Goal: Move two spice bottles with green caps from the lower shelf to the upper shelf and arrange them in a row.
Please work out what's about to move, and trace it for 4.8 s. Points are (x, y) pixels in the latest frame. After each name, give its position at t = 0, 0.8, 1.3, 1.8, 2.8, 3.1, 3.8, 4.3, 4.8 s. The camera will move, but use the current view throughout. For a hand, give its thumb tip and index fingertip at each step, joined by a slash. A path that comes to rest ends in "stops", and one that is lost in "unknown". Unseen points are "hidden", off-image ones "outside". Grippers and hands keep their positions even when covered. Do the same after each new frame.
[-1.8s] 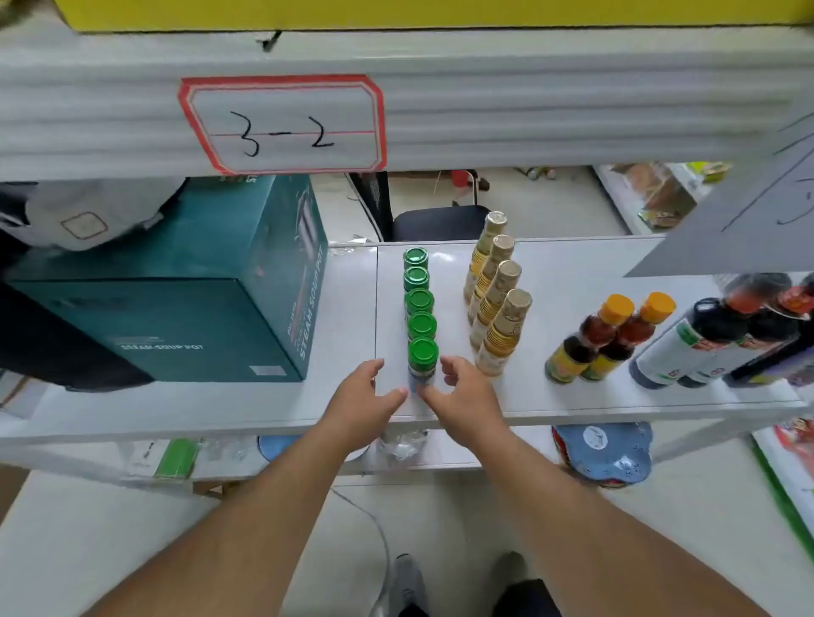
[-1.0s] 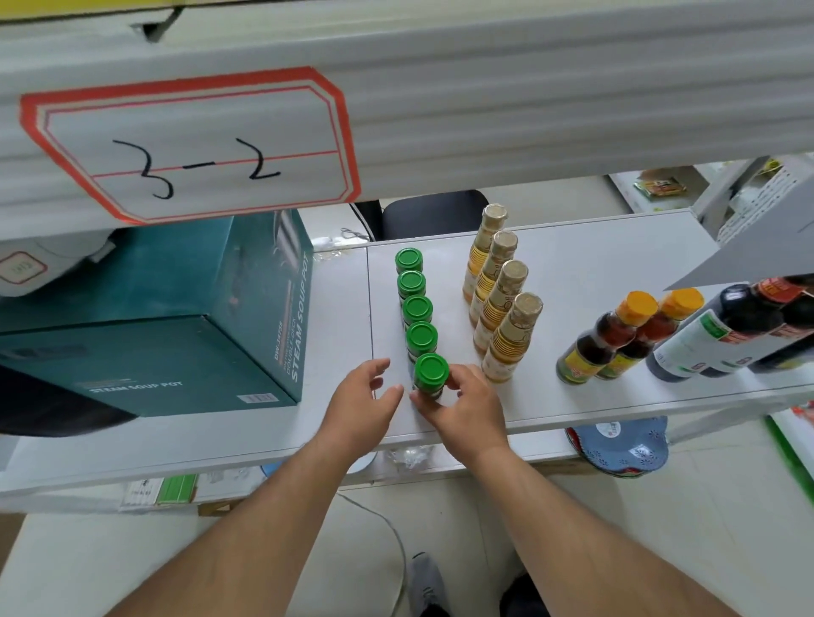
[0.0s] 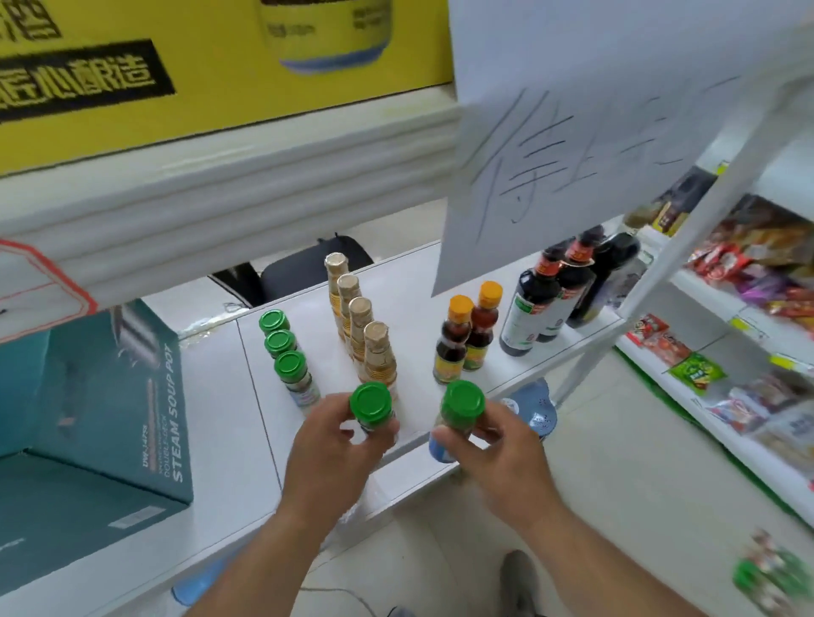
green-capped spice bottle: (457, 417) outside outside outside outside outside outside outside outside
green-capped spice bottle: (374, 413) outside outside outside outside outside outside stops
left hand: (396, 423)/(382, 408) outside outside outside outside outside outside outside outside
right hand: (437, 431)/(451, 416) outside outside outside outside outside outside outside outside

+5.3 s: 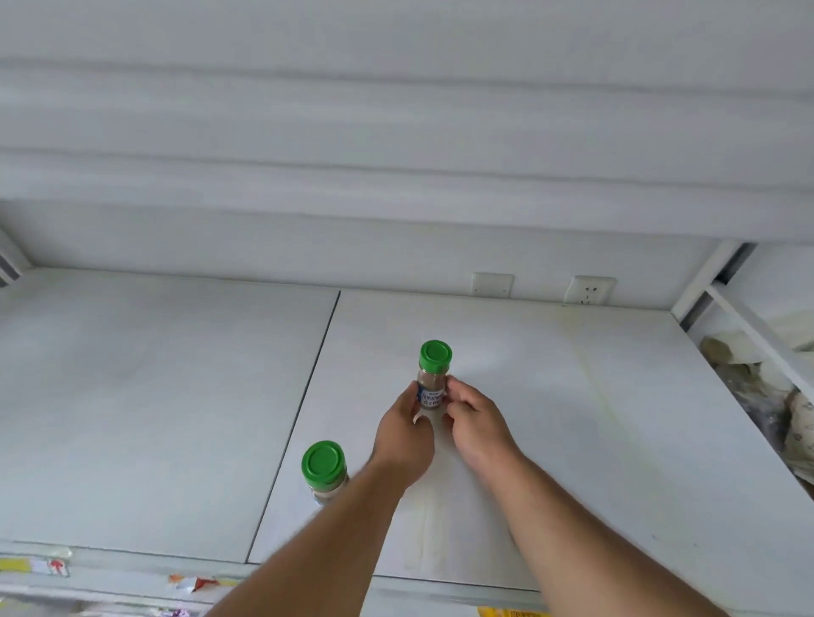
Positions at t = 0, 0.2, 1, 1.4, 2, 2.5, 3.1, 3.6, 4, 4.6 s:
green-capped spice bottle: (327, 473) (327, 473) (327, 473) (327, 473) (360, 483) (399, 486) (420, 485) (427, 462) (433, 434) (431, 400)
left hand: (417, 422)/(423, 380) (418, 412)/(426, 370) (354, 555)/(364, 498) (291, 538)/(299, 484) (336, 543)/(353, 483) (369, 544)/(391, 486) (388, 536)/(409, 480) (396, 513)/(417, 464) (396, 485)/(422, 438) (398, 446)/(423, 405)
right hand: (452, 409)/(429, 377) (454, 401)/(429, 367) (399, 507)/(383, 498) (366, 523)/(352, 513) (386, 527)/(345, 495) (425, 528)/(390, 489) (444, 523)/(415, 487) (453, 503)/(424, 470) (460, 473)/(432, 443) (452, 435)/(424, 401)

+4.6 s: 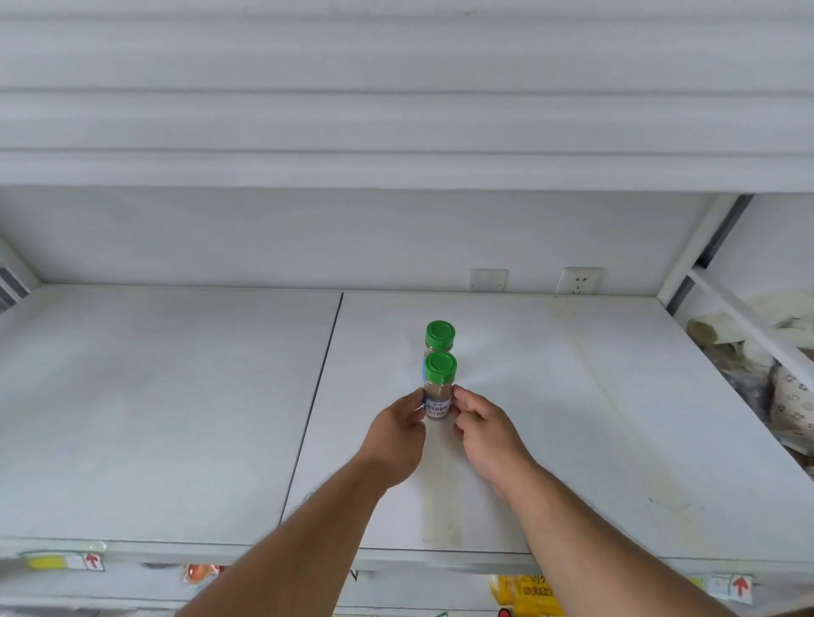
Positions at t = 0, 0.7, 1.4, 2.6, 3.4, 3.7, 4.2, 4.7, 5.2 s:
left hand: (409, 431)/(430, 393) (415, 421)/(424, 383) (329, 510)/(294, 455) unknown
right hand: (460, 418)/(432, 386) (465, 405)/(435, 383) (363, 504)/(378, 442) unknown

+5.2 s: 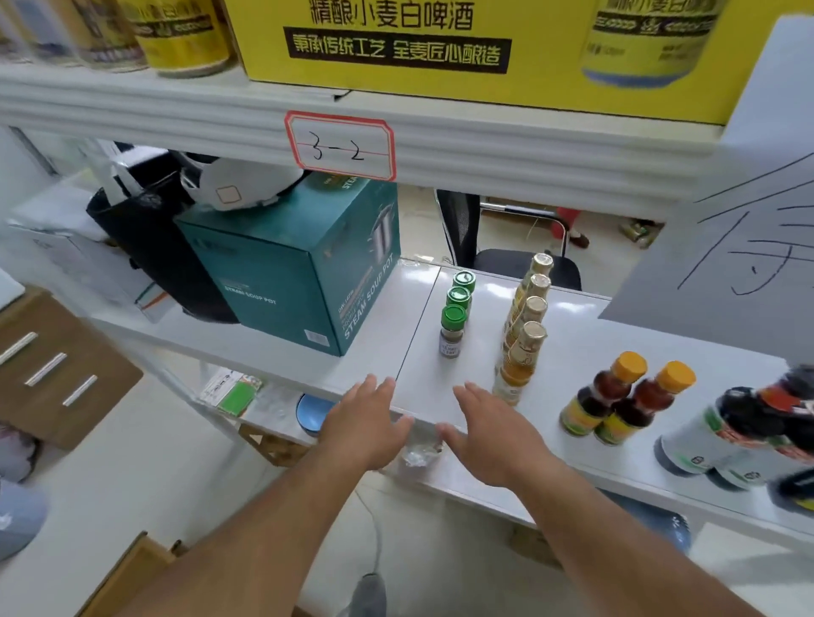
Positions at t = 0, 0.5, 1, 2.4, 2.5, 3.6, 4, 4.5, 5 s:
green-capped spice bottle: (452, 331) (452, 331) (456, 325) (590, 471) (647, 524) hidden hidden hidden hidden
green-capped spice bottle: (458, 303) (458, 303) (458, 303) (536, 413) (586, 449) outside outside hidden hidden
left hand: (410, 411)/(391, 371) (408, 359)/(402, 326) (427, 337)/(426, 309) (549, 421)/(550, 404) (609, 462)/(595, 442) unknown
right hand: (440, 419)/(457, 379) (428, 362)/(461, 340) (439, 327)/(456, 330) (581, 446)/(593, 454) (636, 492)/(652, 504) unknown

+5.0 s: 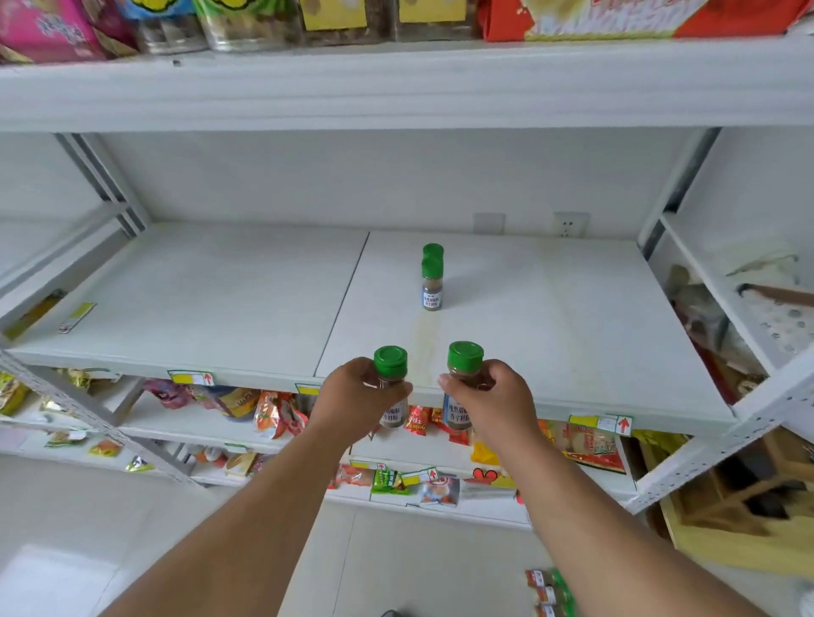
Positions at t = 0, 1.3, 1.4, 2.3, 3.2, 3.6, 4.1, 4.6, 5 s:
green-capped spice bottle: (462, 383) (425, 336) (425, 338) (427, 326) (432, 297) stops
green-capped spice bottle: (392, 384) (380, 335) (380, 333) (380, 333) (380, 333) (380, 333) (386, 330) (428, 335) (431, 336)
left hand: (408, 380)/(388, 377) (381, 346)/(365, 330) (366, 353)/(368, 353) (411, 352)/(425, 338) (422, 324)/(422, 307) (397, 378)/(397, 354) (372, 351)/(385, 328) (406, 364)/(419, 333) (408, 364)/(411, 342)
right hand: (444, 373)/(461, 373) (408, 346)/(436, 326) (428, 354)/(452, 340) (441, 344)/(436, 338) (443, 314)/(440, 308) (425, 341)/(423, 344) (399, 337)/(393, 326) (442, 348)/(429, 334) (448, 350)/(445, 342)

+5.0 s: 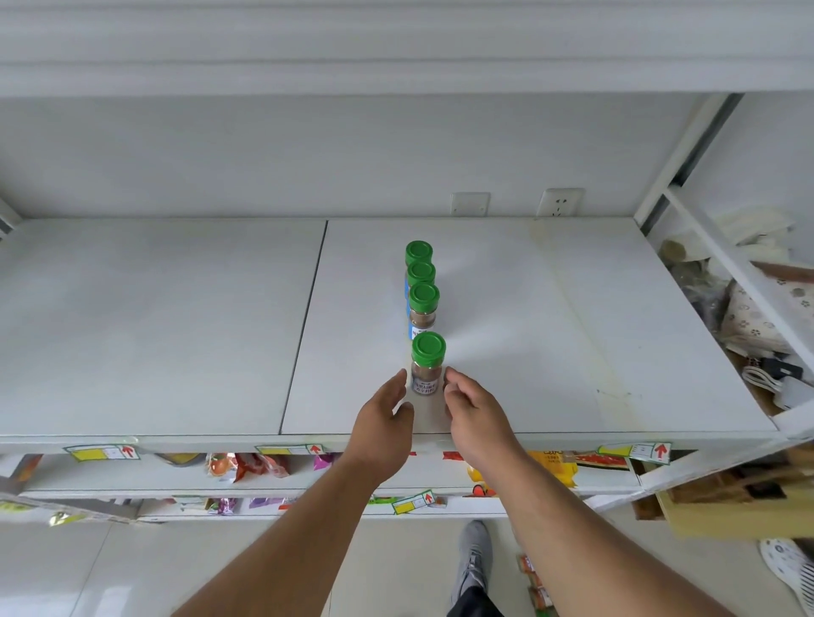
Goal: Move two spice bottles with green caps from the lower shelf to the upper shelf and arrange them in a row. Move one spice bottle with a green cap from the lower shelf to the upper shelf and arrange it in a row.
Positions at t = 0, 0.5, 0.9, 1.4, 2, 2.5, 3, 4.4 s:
green-capped spice bottle: (427, 363) (424, 349) (424, 340) (424, 338) (424, 338) (424, 338) hidden hidden
left hand: (402, 405)/(401, 371) (405, 384)/(420, 354) (406, 375)/(415, 343) (404, 377)/(393, 346) (314, 479)/(270, 433) outside unknown
right hand: (452, 382)/(444, 368) (444, 365)/(431, 352) (442, 357)/(430, 344) (442, 363)/(443, 351) (351, 475)/(347, 406) outside outside unknown

